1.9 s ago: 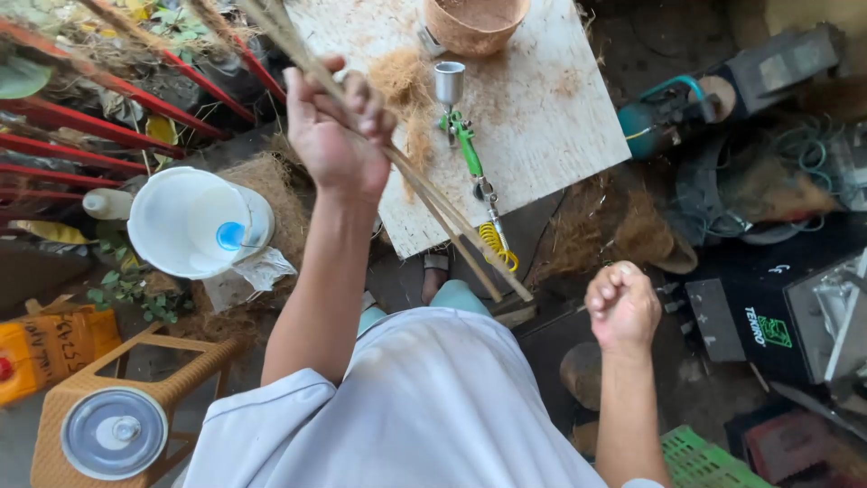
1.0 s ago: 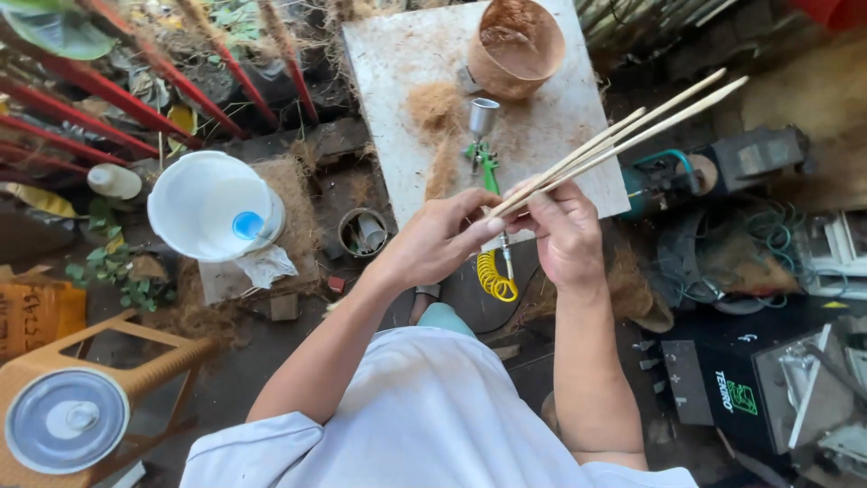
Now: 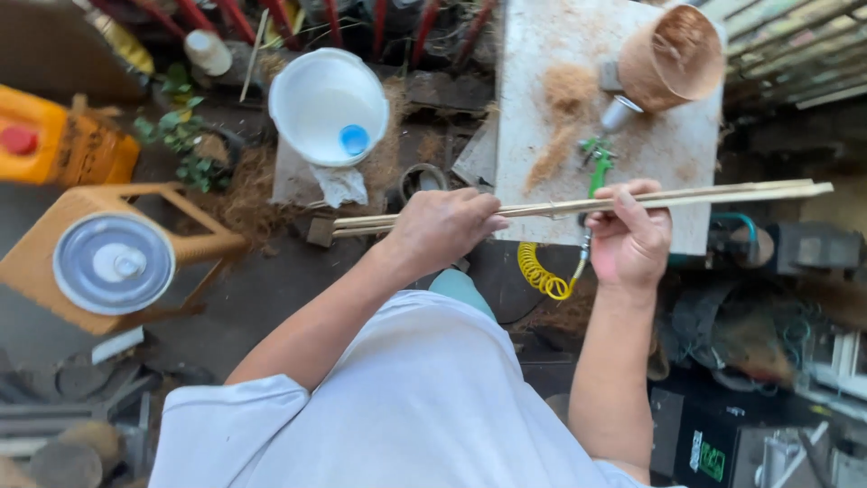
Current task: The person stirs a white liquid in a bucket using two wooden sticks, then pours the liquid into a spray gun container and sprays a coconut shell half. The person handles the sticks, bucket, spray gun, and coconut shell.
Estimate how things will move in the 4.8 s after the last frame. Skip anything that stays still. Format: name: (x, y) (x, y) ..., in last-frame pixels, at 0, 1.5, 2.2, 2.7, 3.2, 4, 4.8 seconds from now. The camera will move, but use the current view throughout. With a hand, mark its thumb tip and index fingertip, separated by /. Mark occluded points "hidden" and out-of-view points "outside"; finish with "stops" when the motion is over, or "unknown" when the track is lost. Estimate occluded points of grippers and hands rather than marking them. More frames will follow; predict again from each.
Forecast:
bunch of thin wooden sticks: (580, 206) (534, 130) (377, 44) (403, 42) (347, 108) (339, 53) (359, 67)
left hand: (502, 220)/(496, 208) (270, 182)/(312, 169) (282, 138)/(261, 133) (296, 153)/(295, 159) (305, 151)/(308, 159) stops
right hand: (621, 192)/(630, 195) (542, 121)/(531, 117) (351, 54)/(350, 53) (379, 44)/(382, 47) (326, 114)/(322, 114) (322, 62)/(315, 59) (340, 86)/(339, 85)

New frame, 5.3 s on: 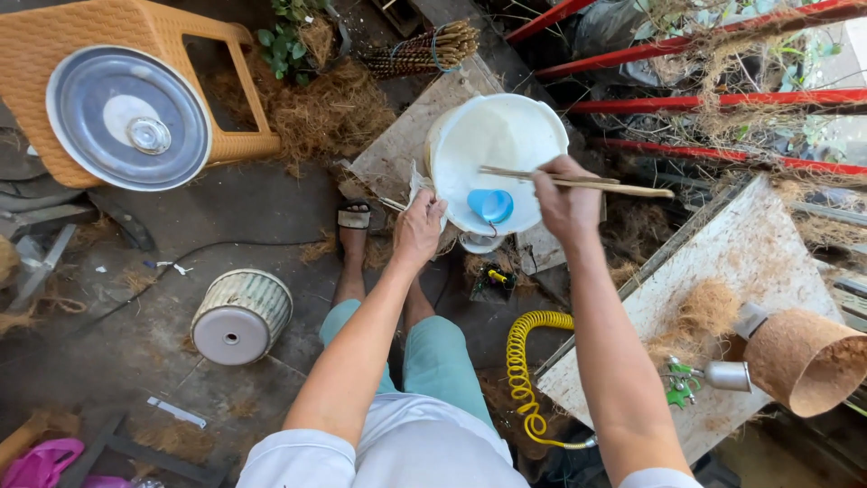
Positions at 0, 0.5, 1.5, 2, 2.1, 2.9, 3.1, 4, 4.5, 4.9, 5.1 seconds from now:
bunch of thin wooden sticks: (574, 182) (588, 165) (577, 158) (615, 173) (619, 159) (599, 157) (622, 174) (616, 171) (577, 168) (571, 176) (593, 176)
left hand: (442, 200)/(436, 205) (442, 199)/(434, 207) (442, 199)/(433, 204) (429, 132)/(435, 143) (429, 136)/(436, 146) (430, 134)/(436, 144) stops
right hand: (534, 175)/(532, 171) (551, 149)/(551, 146) (534, 149)/(532, 147) (569, 167)/(567, 161) (572, 148)/(569, 142) (559, 149)/(552, 144) (580, 170)/(573, 167) (578, 155)/(573, 153) (542, 155)/(539, 154) (538, 165)/(532, 160) (547, 173)/(544, 168)

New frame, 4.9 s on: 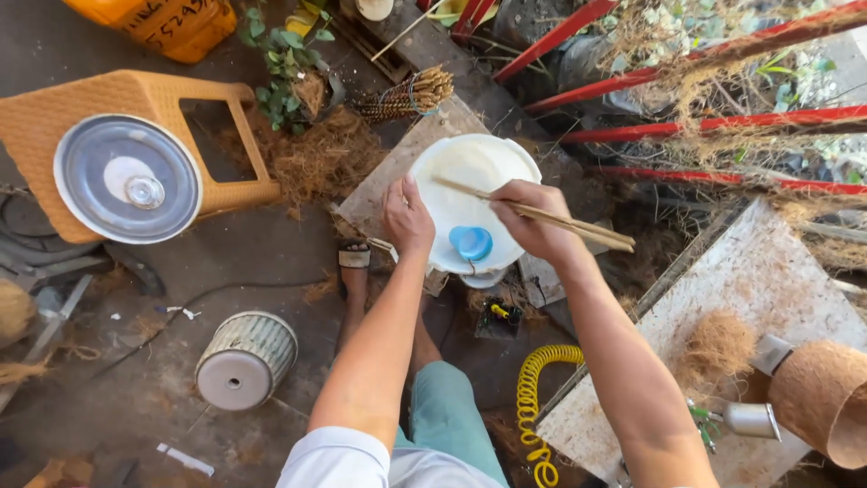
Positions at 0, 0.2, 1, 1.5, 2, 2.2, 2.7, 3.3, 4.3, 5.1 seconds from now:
bunch of thin wooden sticks: (532, 213) (554, 212) (549, 224) (558, 185) (568, 189) (550, 219) (578, 216) (546, 213) (581, 213) (561, 201)
right hand: (498, 204)/(491, 199) (507, 212)/(503, 207) (529, 211)/(530, 216) (520, 177)/(514, 172) (532, 181)/(527, 175) (505, 221)/(501, 218) (540, 199)/(535, 196) (499, 201)/(494, 201) (541, 213)/(537, 208) (530, 209)/(523, 204)

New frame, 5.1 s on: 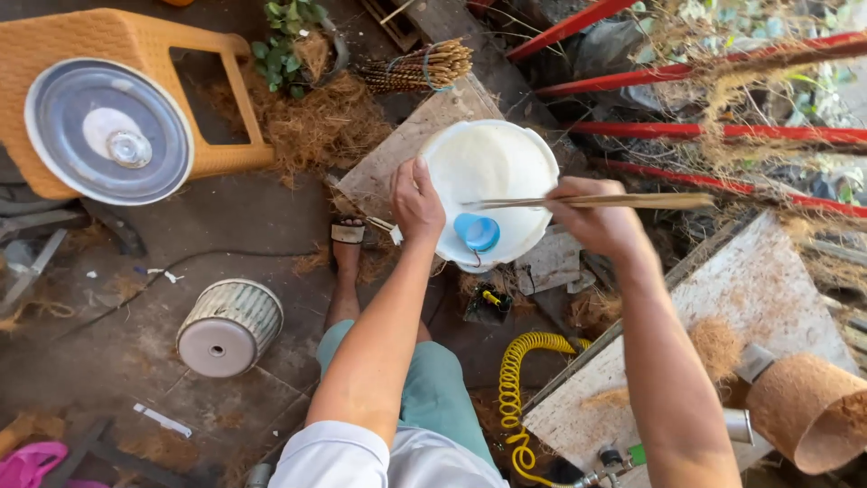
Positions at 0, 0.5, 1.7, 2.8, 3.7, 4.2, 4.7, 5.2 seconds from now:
bunch of thin wooden sticks: (585, 202) (613, 190) (565, 202) (578, 181) (574, 203) (611, 179) (560, 183) (559, 199)
right hand: (552, 207)/(546, 201) (570, 178)/(564, 169) (517, 195)/(509, 188) (530, 174)/(522, 168) (539, 207)/(532, 201) (558, 170)/(556, 162) (519, 171)/(513, 168) (509, 194)/(505, 189)

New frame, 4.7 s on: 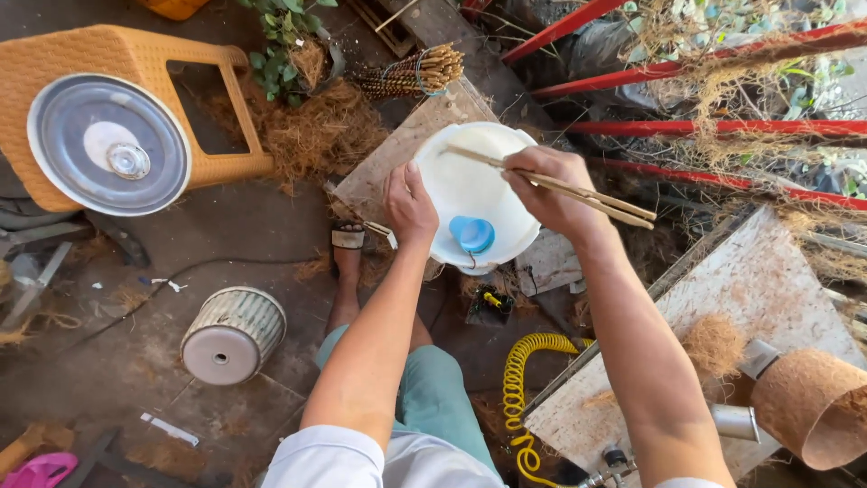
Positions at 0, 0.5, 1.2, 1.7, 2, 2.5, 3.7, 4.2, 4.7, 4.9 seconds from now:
bunch of thin wooden sticks: (549, 183) (549, 199) (654, 206) (591, 185) (619, 185) (583, 177) (591, 186) (603, 178) (615, 181) (593, 192)
right hand: (508, 173)/(502, 170) (499, 195)/(495, 191) (598, 189)/(600, 180) (533, 177)/(528, 167) (556, 183)/(552, 177) (526, 179)/(521, 173) (532, 183)/(529, 174) (542, 175)/(543, 166) (554, 175)/(552, 168) (537, 200)/(531, 193)

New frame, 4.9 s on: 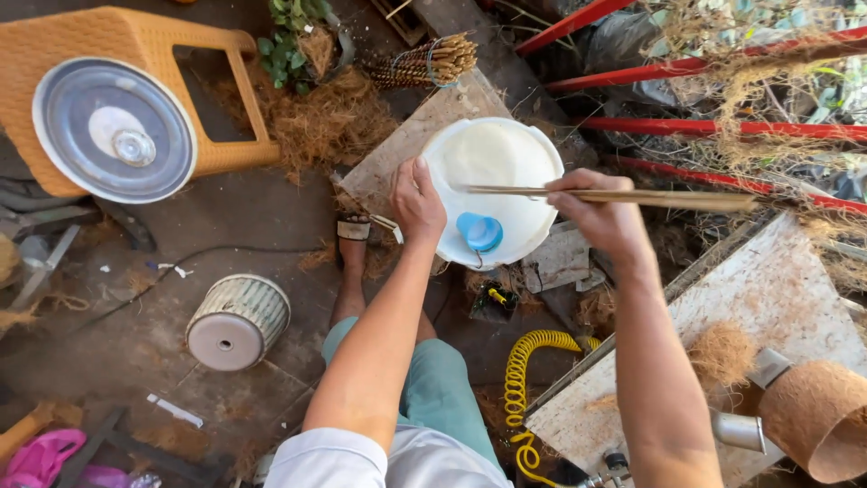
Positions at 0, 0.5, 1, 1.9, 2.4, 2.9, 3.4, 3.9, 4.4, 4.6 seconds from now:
bunch of thin wooden sticks: (608, 195) (615, 191) (620, 190) (596, 185) (611, 179) (610, 207) (591, 221) (598, 212) (635, 213) (607, 212)
right hand: (550, 202)/(543, 194) (557, 193)/(554, 185) (576, 180)/(570, 172) (535, 200)/(534, 192) (553, 164)/(551, 158) (554, 195)/(553, 189) (538, 200)/(537, 198) (551, 188)/(553, 182) (576, 195)/(575, 188) (555, 204)/(556, 197)

